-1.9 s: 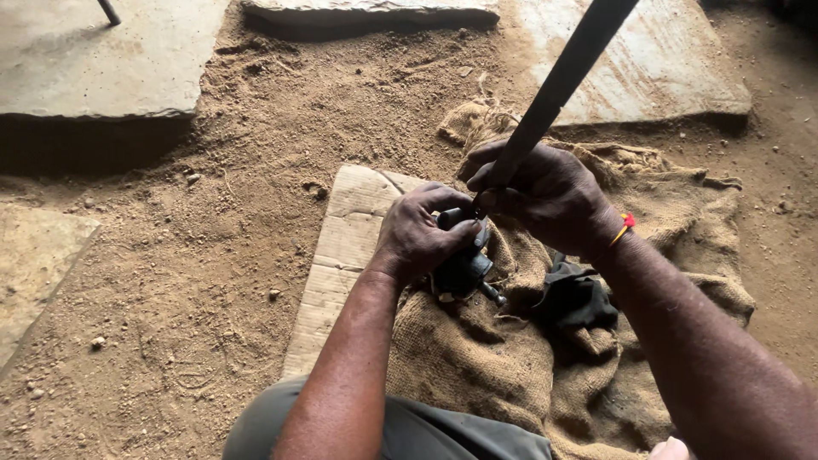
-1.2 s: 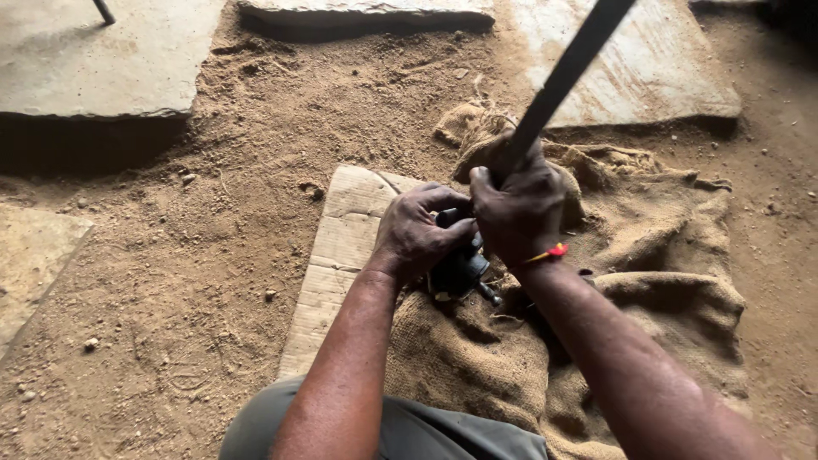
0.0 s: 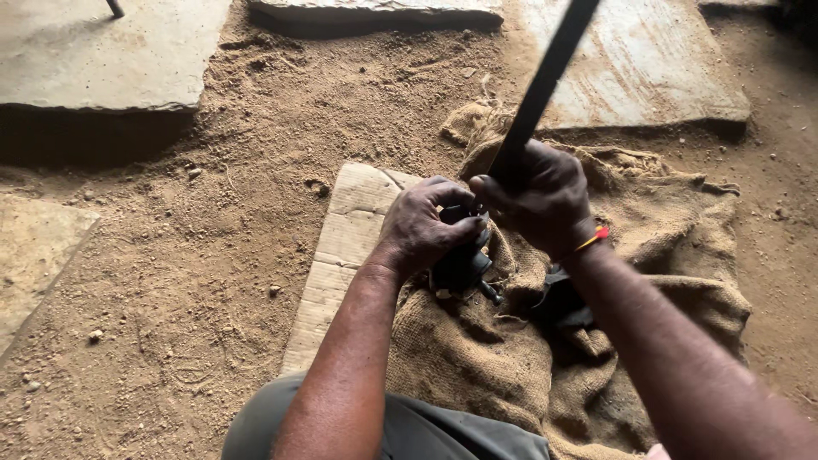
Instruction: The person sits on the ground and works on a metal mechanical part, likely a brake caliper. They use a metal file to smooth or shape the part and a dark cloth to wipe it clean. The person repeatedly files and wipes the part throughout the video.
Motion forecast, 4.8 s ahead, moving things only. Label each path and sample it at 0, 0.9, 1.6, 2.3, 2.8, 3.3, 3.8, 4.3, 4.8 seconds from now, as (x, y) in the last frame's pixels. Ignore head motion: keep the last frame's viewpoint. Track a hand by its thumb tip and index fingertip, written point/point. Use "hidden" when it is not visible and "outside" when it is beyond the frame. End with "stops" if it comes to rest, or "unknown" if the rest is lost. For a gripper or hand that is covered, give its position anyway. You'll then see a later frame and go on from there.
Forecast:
long flat metal file blade: (539, 89) (547, 78) (601, 97) (574, 90) (556, 88) (549, 86) (541, 87) (536, 86) (529, 92)
left hand: (482, 224)/(473, 207) (471, 220)/(463, 205) (473, 219)/(464, 208) (481, 205)/(465, 203) (485, 205)/(465, 202) (482, 209)/(472, 201) (484, 211)/(478, 202) (495, 227)/(484, 207) (491, 228)/(481, 206)
right hand: (472, 180)/(476, 167) (467, 178)/(474, 173) (477, 212)/(458, 184) (471, 193)/(465, 185) (465, 189)/(459, 164) (506, 165)/(478, 137) (493, 142)/(500, 134) (486, 151)/(484, 128) (498, 181)/(476, 160)

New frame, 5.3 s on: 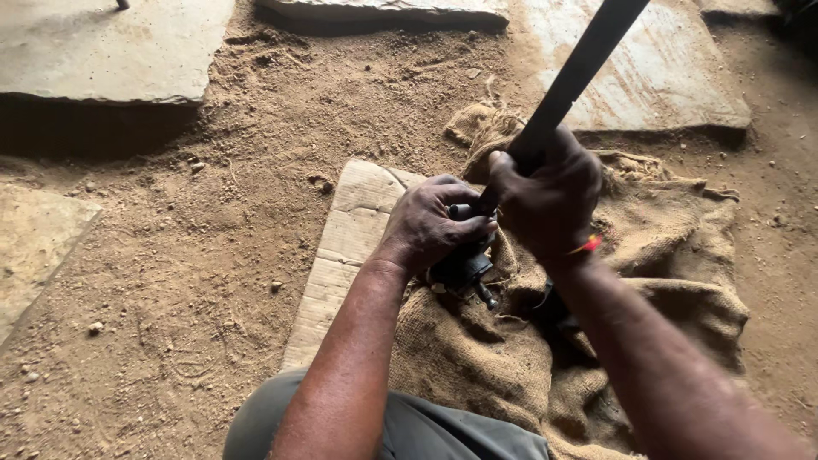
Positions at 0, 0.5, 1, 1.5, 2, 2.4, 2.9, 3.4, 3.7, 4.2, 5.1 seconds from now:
metal mechanical part with lever arm: (463, 256) (455, 244) (458, 246) (469, 250) (461, 248) (463, 252) (460, 260) (421, 285) (409, 296) (418, 294) (410, 285)
long flat metal file blade: (562, 95) (590, 234) (543, 293) stops
left hand: (498, 232)/(485, 210) (463, 204)/(446, 205) (478, 210)/(457, 216) (507, 258)/(480, 226) (495, 232)/(467, 212) (493, 234)/(466, 214) (493, 255)/(471, 231) (464, 316)/(428, 274) (432, 282)/(381, 277) (413, 265)/(393, 276) (396, 231)/(378, 245)
right hand: (496, 154)/(510, 152) (560, 282)/(559, 269) (500, 287)/(487, 311) (490, 306)/(480, 302) (491, 290)/(484, 290) (497, 285)/(476, 292) (483, 291)/(472, 318) (447, 328)/(439, 339) (442, 331)/(443, 339) (451, 334)/(447, 336) (448, 324)/(451, 318)

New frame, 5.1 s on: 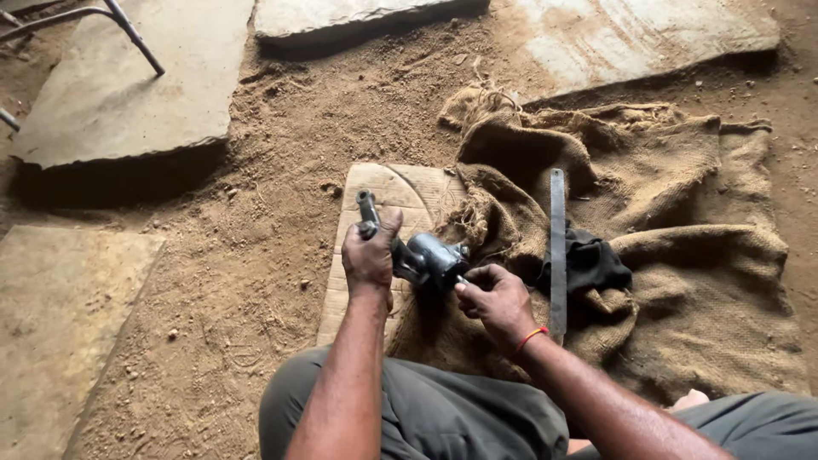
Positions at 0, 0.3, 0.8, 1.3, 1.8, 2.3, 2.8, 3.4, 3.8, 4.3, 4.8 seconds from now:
metal mechanical part with lever arm: (415, 256) (421, 250) (422, 246) (424, 243) stops
left hand: (390, 212)/(382, 227) (406, 228)/(393, 232) (413, 223)/(396, 229) (416, 224)/(399, 230) (417, 220)/(401, 229) (416, 219)/(401, 226) (432, 219)/(401, 225) (434, 224)/(396, 219) (436, 225)/(409, 216) (437, 224)/(415, 216) (435, 219)/(413, 210)
right hand: (458, 285)/(462, 280) (471, 265)/(475, 280) (475, 272)/(470, 301) (473, 273)/(463, 301) (469, 274)/(462, 296) (462, 279)/(475, 287) (467, 271)/(478, 293) (463, 277)/(479, 288) (462, 279)/(479, 285) (455, 282)/(479, 280) (467, 265)/(460, 293)

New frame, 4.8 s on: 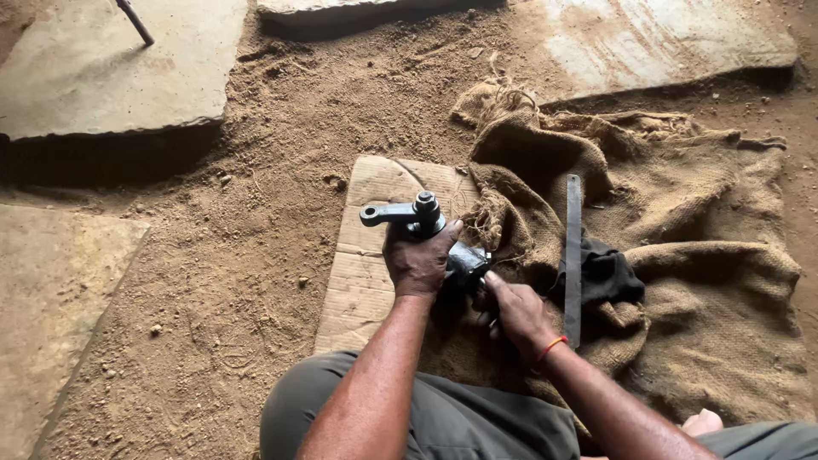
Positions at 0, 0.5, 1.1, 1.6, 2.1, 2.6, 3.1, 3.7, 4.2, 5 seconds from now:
right hand: (487, 273)/(477, 302) (482, 284)/(489, 301) (485, 278)/(486, 297) (481, 288)/(486, 288) (478, 290)/(489, 288) (488, 278)/(499, 301) (484, 283)/(499, 300) (481, 291)/(498, 293) (482, 292)/(487, 294) (490, 275)/(484, 293)

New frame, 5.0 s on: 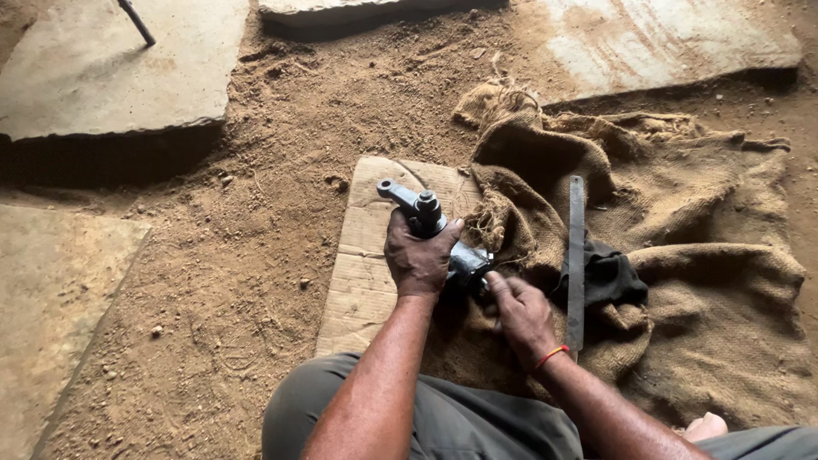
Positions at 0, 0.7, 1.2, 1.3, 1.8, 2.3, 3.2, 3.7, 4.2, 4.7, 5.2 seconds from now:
metal mechanical part with lever arm: (447, 247) (447, 247) (447, 247) (447, 246) (450, 246) (451, 246) (459, 243) stops
long flat metal file blade: (576, 262) (576, 262) (576, 262) (576, 262) (576, 262) (576, 262) (572, 253) (601, 242) (627, 210) (629, 129) (637, 172)
left hand: (462, 223)/(428, 212) (461, 221)/(429, 213) (462, 222)/(427, 213) (462, 221)/(428, 212) (464, 223)/(430, 215) (464, 223)/(432, 216) (479, 232)/(451, 222) (487, 234)/(458, 218) (482, 237)/(458, 222) (485, 237)/(458, 220) (480, 233)/(455, 217)
right hand: (492, 277)/(486, 294) (489, 279)/(488, 296) (483, 287)/(488, 299) (480, 295)/(495, 289) (493, 277)/(490, 305) (485, 287)/(498, 288) (541, 266)/(563, 267) (596, 249)/(592, 248) (557, 222)/(547, 222) (526, 156)/(525, 154) (527, 198)/(528, 202)

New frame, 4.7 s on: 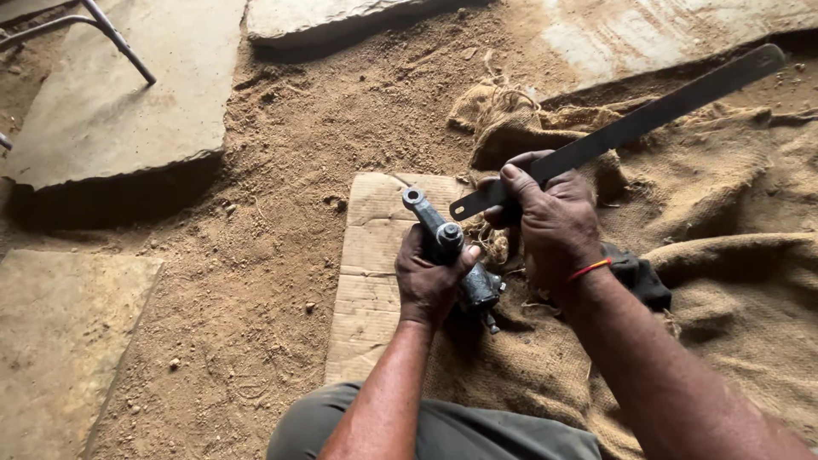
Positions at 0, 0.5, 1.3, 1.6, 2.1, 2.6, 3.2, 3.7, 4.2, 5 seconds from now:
long flat metal file blade: (613, 134) (626, 181) (629, 159) (633, 173) (629, 200) (627, 189) (623, 203) (626, 209) (628, 268) (606, 289)
right hand: (511, 166)/(511, 164) (516, 210)/(517, 215) (520, 184)/(517, 186) (528, 188)/(528, 187) (514, 210)/(516, 215) (500, 217)/(505, 226) (490, 224)/(505, 213) (494, 200)/(512, 198) (490, 230)/(508, 224) (487, 250)/(479, 242)

